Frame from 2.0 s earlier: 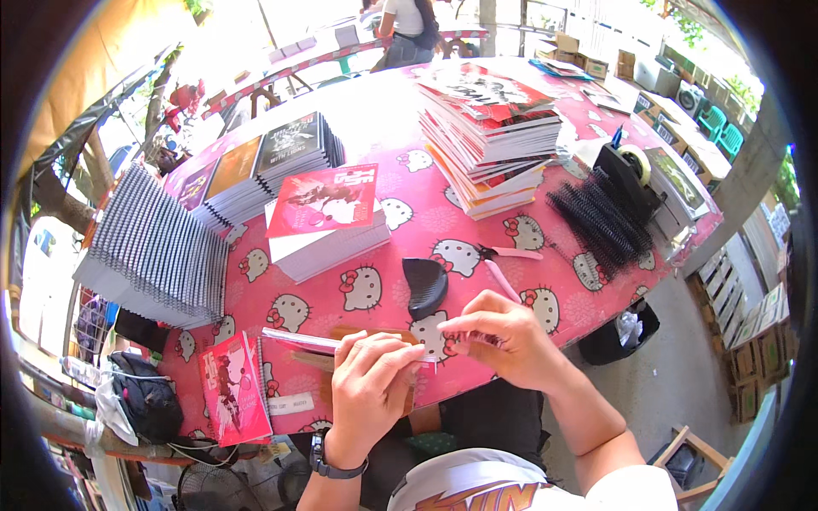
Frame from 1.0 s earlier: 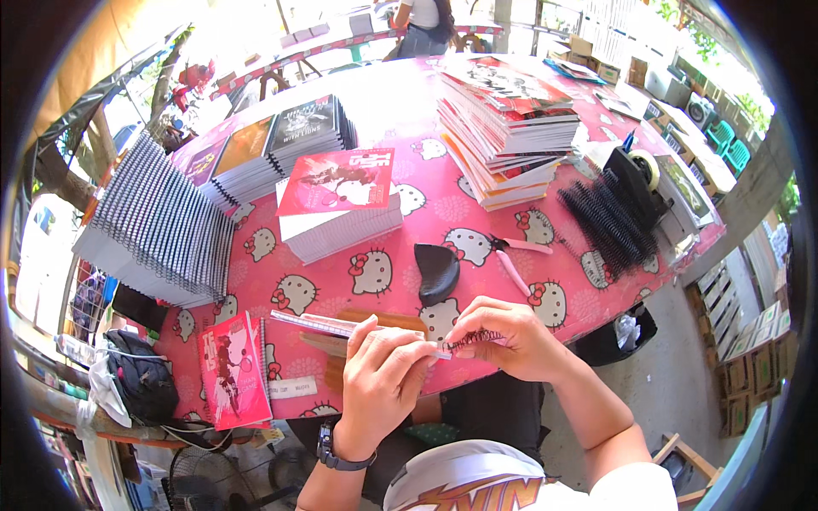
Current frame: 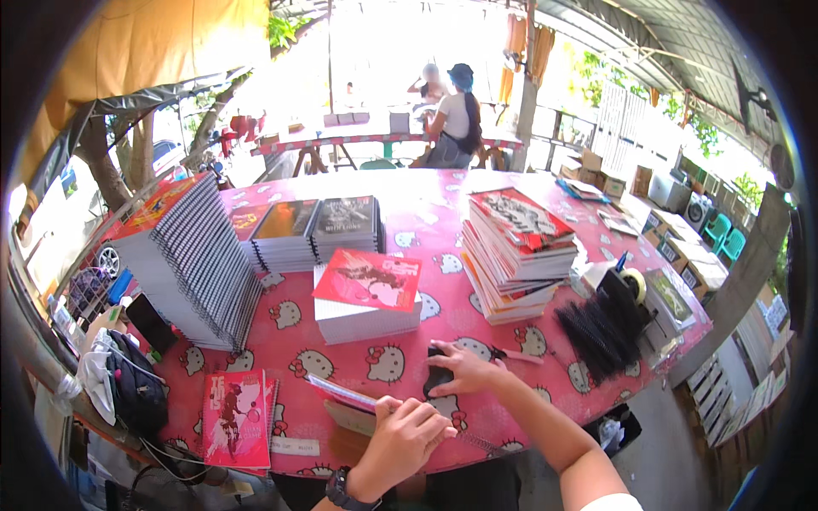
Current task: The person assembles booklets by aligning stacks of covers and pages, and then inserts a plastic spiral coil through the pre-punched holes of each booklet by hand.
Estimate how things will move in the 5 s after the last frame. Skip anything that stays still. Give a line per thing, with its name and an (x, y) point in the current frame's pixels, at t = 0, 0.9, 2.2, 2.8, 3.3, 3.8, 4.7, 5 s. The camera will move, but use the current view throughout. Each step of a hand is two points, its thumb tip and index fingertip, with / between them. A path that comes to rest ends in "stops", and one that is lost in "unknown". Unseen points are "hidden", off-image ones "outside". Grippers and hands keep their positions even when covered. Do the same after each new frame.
pink tennis booklet: (364, 401) (366, 407) (387, 411) (373, 411) (386, 414) stops
black curved rubber pad: (438, 370) (462, 415) (433, 385) (393, 397) (382, 388) (376, 381) (350, 377) (349, 385)
black spiral coil: (483, 445) (512, 445) (475, 430) (454, 429) (431, 424) (423, 418) (408, 417) (401, 418)
left hand: (449, 435)/(452, 421) (430, 431)/(417, 418) (403, 421)/(379, 382) (346, 398)/(287, 361) (330, 394)/(307, 368) (329, 392)/(314, 367) (330, 392)/(319, 369) (329, 390)/(321, 369)
right hand: (435, 394)/(425, 355) (485, 425)/(451, 418) (424, 404)/(421, 381) (404, 408)/(389, 390) (385, 399)/(378, 381) (373, 388)/(379, 368) (351, 384)/(346, 374) (351, 391)/(345, 373)

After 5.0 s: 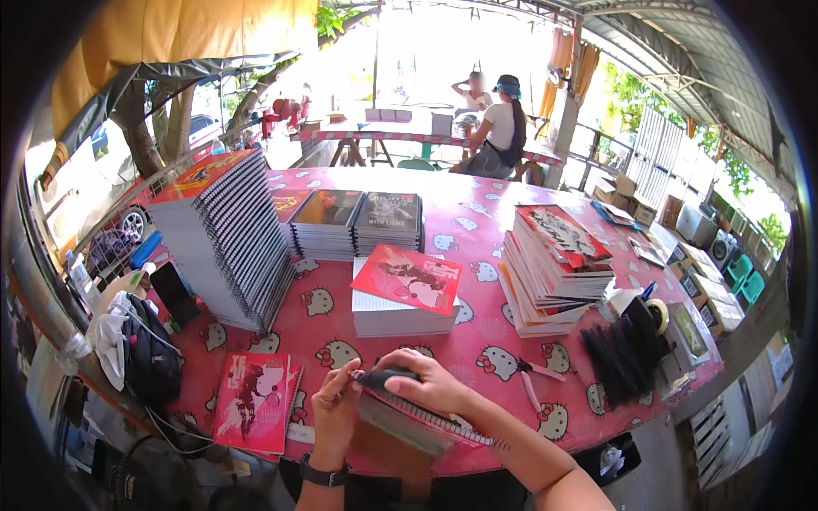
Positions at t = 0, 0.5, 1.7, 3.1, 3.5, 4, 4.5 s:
pink tennis booklet: (412, 414) (418, 415) (425, 431) (269, 402) stops
pink tennis booklet: (408, 278) (408, 278) (408, 278) (392, 280) (404, 281) (432, 394) (441, 403)
black curved rubber pad: (386, 379) (456, 367) hidden (474, 358) stops
black spiral coil: (432, 418) (428, 412) (434, 388) hidden hidden hidden hidden
left hand: (361, 383)/(356, 360) (351, 377)/(359, 371) (416, 394)/(414, 384) (344, 286)/(337, 292) (332, 305)/(325, 291) (341, 394)/(331, 366) (354, 404)/(347, 376)
right hand: (388, 386)/(380, 367) (442, 383)/(456, 356) (425, 413)/(438, 378) (472, 387)/(483, 362) (489, 362)/(487, 345) (488, 412)/(491, 397) (488, 424)/(489, 410)

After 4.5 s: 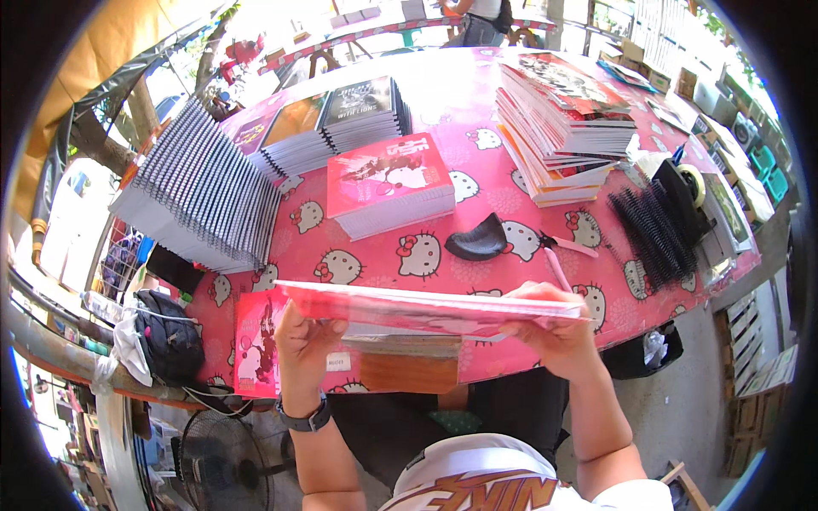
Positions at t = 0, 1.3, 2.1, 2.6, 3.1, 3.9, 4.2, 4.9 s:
pink tennis booklet: (432, 308) (395, 318) (379, 319) (380, 316) (379, 316) (367, 317) (369, 319) (389, 320)
black curved rubber pad: (477, 240) (477, 240) (477, 240) (477, 240) (476, 243) (486, 307) (485, 304) (460, 290)
black spiral coil: hidden hidden (517, 333) (504, 340) (520, 352) (543, 362) (510, 343) (520, 333)
left hand: (344, 322)/(328, 292) (492, 348)/(439, 279) (458, 343)/(470, 336) (468, 343)/(474, 328) (484, 345)/(478, 333) (477, 340)/(465, 329) (452, 340)/(439, 326) (431, 334)/(412, 302)
right hand: (502, 326)/(500, 307) (598, 257)/(598, 227) (511, 338)/(493, 323) (503, 351)/(485, 319) (471, 260)/(493, 212) (521, 319)/(482, 296) (497, 318)/(481, 300) (469, 312)/(454, 290)

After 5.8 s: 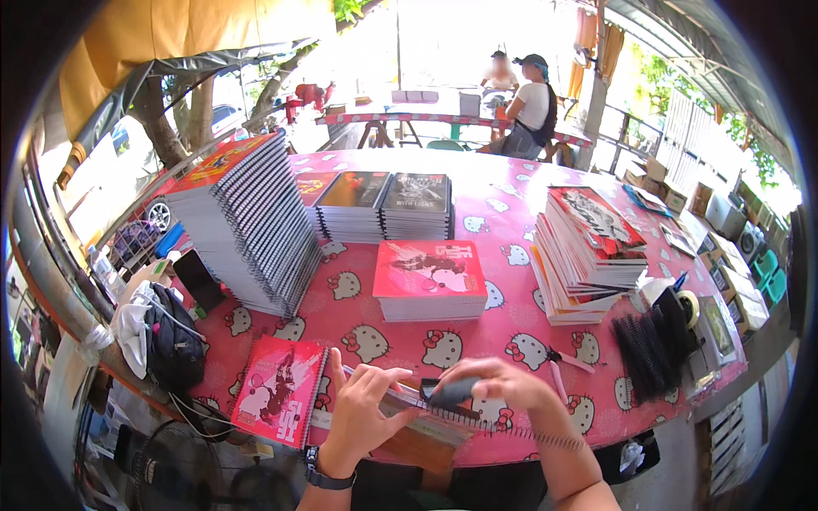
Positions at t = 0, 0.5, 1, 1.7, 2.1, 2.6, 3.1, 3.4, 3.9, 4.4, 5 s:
pink tennis booklet: (409, 402) (419, 415) (410, 405) (419, 404) (429, 400) (428, 402) (441, 405) (446, 420) (432, 423) (450, 420) (244, 368)
black curved rubber pad: (451, 393) (462, 379) (456, 400) (431, 376) (434, 364) (408, 361) (483, 372) (477, 365) stops
black spiral coil: (505, 428) (490, 423) (500, 430) (476, 413) (461, 401) (452, 395) (453, 398) (481, 416) (448, 418) (478, 418) (289, 390)
left hand: (423, 409)/(408, 378) (420, 408)/(419, 392) (409, 404)/(406, 386) (387, 386)/(351, 350) (378, 375)/(362, 345) (377, 376)/(363, 346) (375, 376)/(372, 354) (435, 406)/(437, 389) (429, 420)/(422, 408) (462, 417)/(457, 404) (185, 404)/(193, 406)
right hand: (473, 383)/(450, 376) (464, 400)/(453, 374) (478, 394)/(458, 382) (452, 381)/(435, 366) (439, 375)/(427, 356) (429, 362)/(411, 343) (503, 372)/(486, 360) (467, 423)/(472, 390) (440, 430)/(458, 408) (463, 441)/(474, 399) (539, 337)/(538, 332)

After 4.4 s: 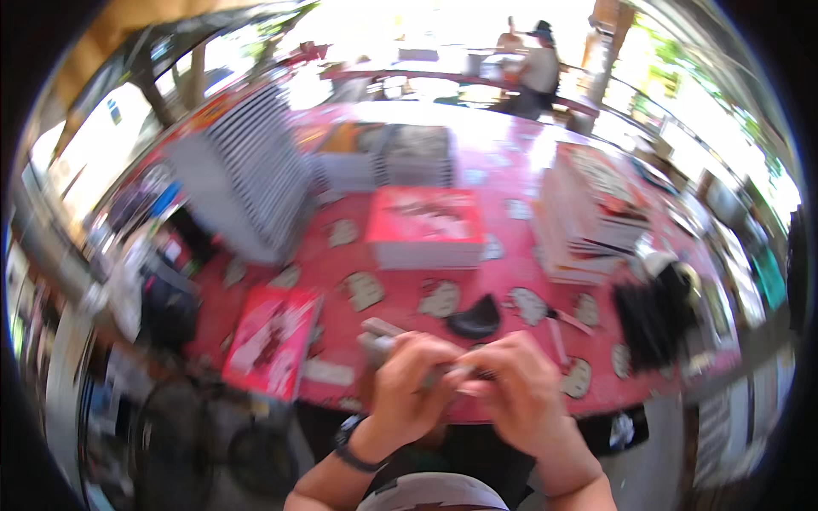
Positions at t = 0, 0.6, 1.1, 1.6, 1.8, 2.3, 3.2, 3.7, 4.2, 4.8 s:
pink tennis booklet: (441, 373) (232, 324) (264, 350) (257, 345) stops
pink tennis booklet: (426, 216) (426, 216) (421, 218) (396, 321) (441, 335) (361, 351) (393, 347) (388, 340) (385, 339) (379, 338)
black spiral coil: (470, 372) (278, 345) (304, 351) hidden hidden hidden (295, 350) stops
black spiral coil: hidden hidden hidden hidden hidden hidden (618, 299) (508, 375) (488, 384) (510, 393)
left hand: (454, 370)/(448, 355) (174, 367)/(182, 368) (244, 374)/(218, 361) (320, 318)/(298, 283) (354, 325)/(344, 300) (310, 314)/(307, 290) (472, 386)/(453, 352) (458, 378)/(466, 361) (458, 375)/(463, 368) (470, 381)/(472, 369)
right hand: (454, 396)/(466, 350) (536, 290)/(535, 285) (476, 226)/(481, 230) (502, 327)/(515, 325) (498, 382)/(510, 371) (569, 341)/(569, 331) (612, 321)/(610, 299) (494, 379)/(488, 360) (496, 389)/(479, 372) (453, 348)/(468, 303)

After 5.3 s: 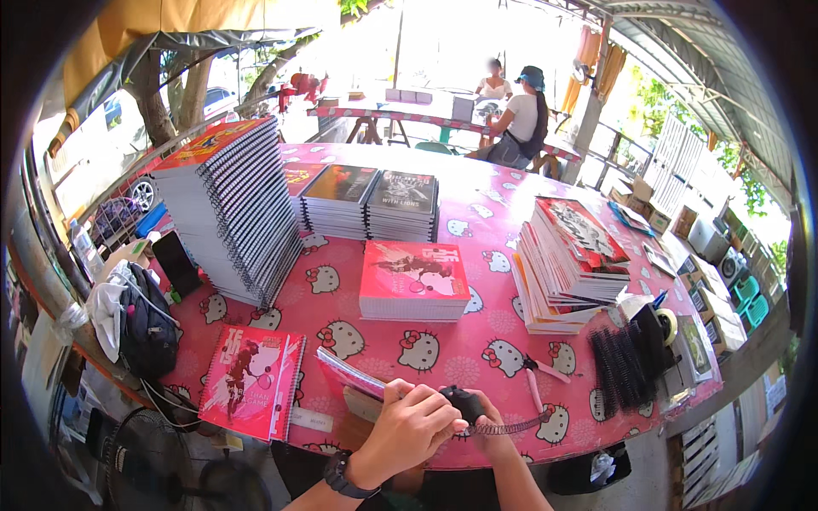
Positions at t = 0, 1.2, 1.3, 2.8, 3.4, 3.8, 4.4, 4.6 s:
pink tennis booklet: (371, 390) (391, 404) (391, 404) (361, 395) (380, 403) (395, 403) (402, 408) (403, 408)
black curved rubber pad: (463, 404) (453, 407) (452, 393) (402, 389) (407, 368) (397, 356) (394, 352) (377, 357)
black spiral coil: (509, 427) (473, 432) (470, 427) (475, 433) (460, 423) (447, 415) (431, 409) (423, 404)
left hand: (465, 430)/(459, 417) (414, 414)/(401, 376) (412, 413)/(400, 373) (334, 378)/(304, 341) (323, 366)/(311, 340) (340, 366)/(329, 339) (350, 367)/(341, 339) (349, 369)/(343, 341)
right hand: (473, 420)/(455, 392) (462, 411)/(449, 392) (455, 408)/(446, 388) (399, 404)/(390, 379) (413, 373)/(396, 363) (399, 369)/(391, 353) (399, 358)/(382, 349) (394, 357)/(374, 349)

